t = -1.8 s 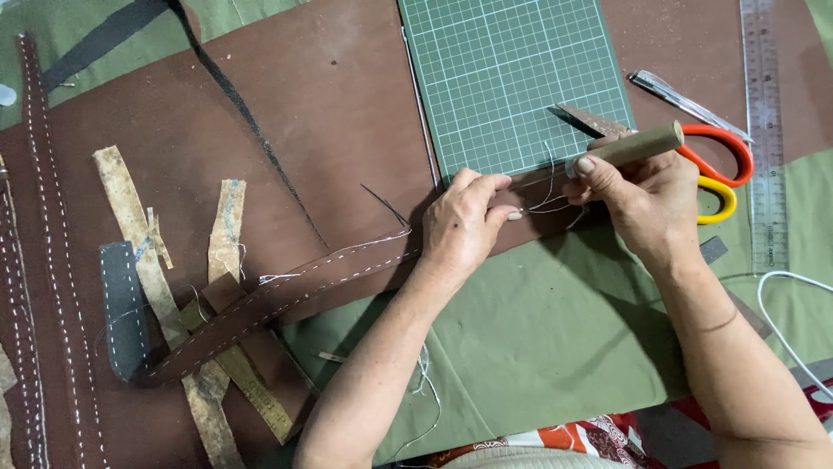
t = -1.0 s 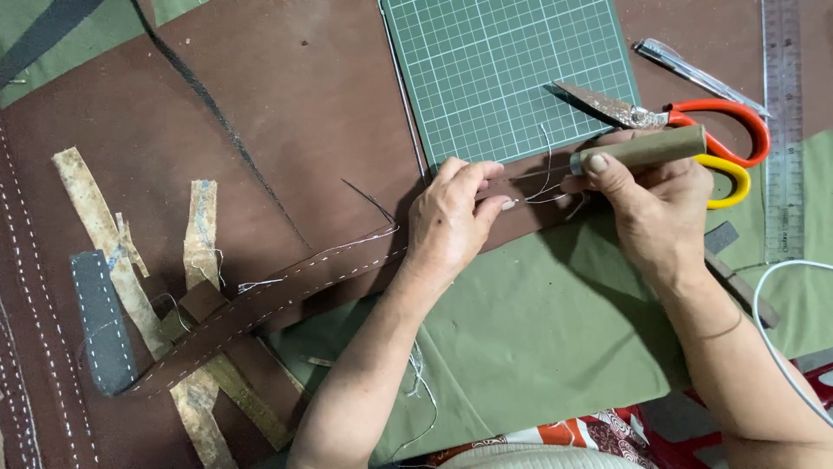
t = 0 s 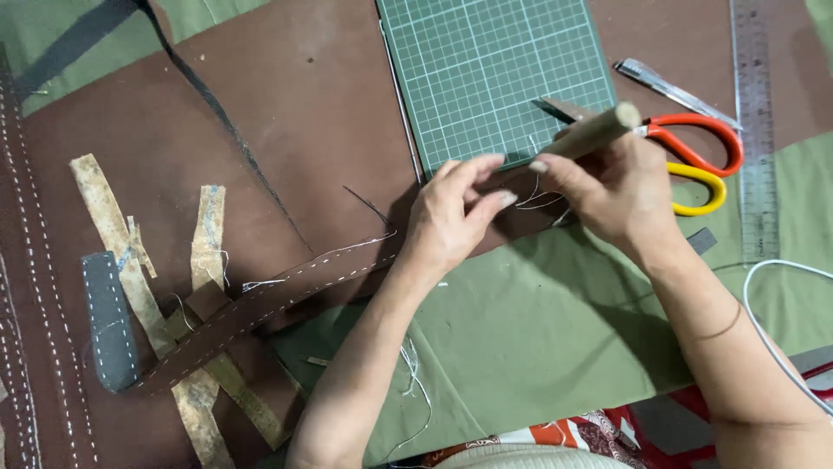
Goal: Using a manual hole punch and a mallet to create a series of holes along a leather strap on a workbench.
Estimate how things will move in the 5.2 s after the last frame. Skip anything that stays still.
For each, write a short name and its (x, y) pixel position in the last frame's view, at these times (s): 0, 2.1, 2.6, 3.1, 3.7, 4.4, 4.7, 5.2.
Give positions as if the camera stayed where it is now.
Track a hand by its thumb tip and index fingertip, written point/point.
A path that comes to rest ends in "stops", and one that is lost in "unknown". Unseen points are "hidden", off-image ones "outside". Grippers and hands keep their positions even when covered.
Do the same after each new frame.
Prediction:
wooden-handled hole punch: (582, 138) (539, 173) (498, 161) (507, 164) (499, 163) stops
left hand: (509, 198)/(500, 160) (543, 187)/(529, 154) (518, 183)/(502, 150) (530, 187)/(513, 158) (528, 183)/(511, 155) (524, 186)/(506, 155) stops

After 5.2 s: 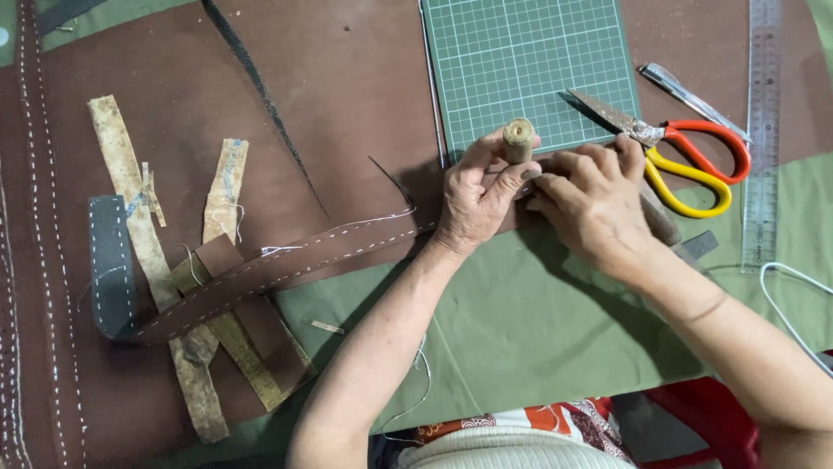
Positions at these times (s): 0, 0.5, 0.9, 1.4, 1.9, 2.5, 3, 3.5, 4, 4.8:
wooden-handled hole punch: (518, 143) (519, 144) (516, 140) (521, 130) (538, 134) (535, 136) (537, 143) (522, 128) (551, 163) (602, 199)
dark brown mallet: (659, 224) (661, 218) (663, 212) (666, 206) (706, 111) outside (627, 98) (658, 189) (664, 192) (685, 204)
left hand: (542, 164)/(527, 134) (544, 165)/(527, 132) (527, 163)/(522, 136) (535, 156)/(527, 137) (545, 162)/(532, 129) (536, 158)/(527, 132) (542, 161)/(528, 137) (532, 159)/(524, 137) (535, 180)/(528, 153) (525, 191)/(509, 152)
right hand: (528, 194)/(537, 181) (553, 185)/(563, 178) (597, 170)/(622, 160) (630, 216)/(659, 180) (665, 160)/(706, 76) (806, 126)/(745, 83) (668, 157)/(671, 96) (632, 194)/(652, 151) (576, 172)/(551, 142) (609, 217)/(628, 202)

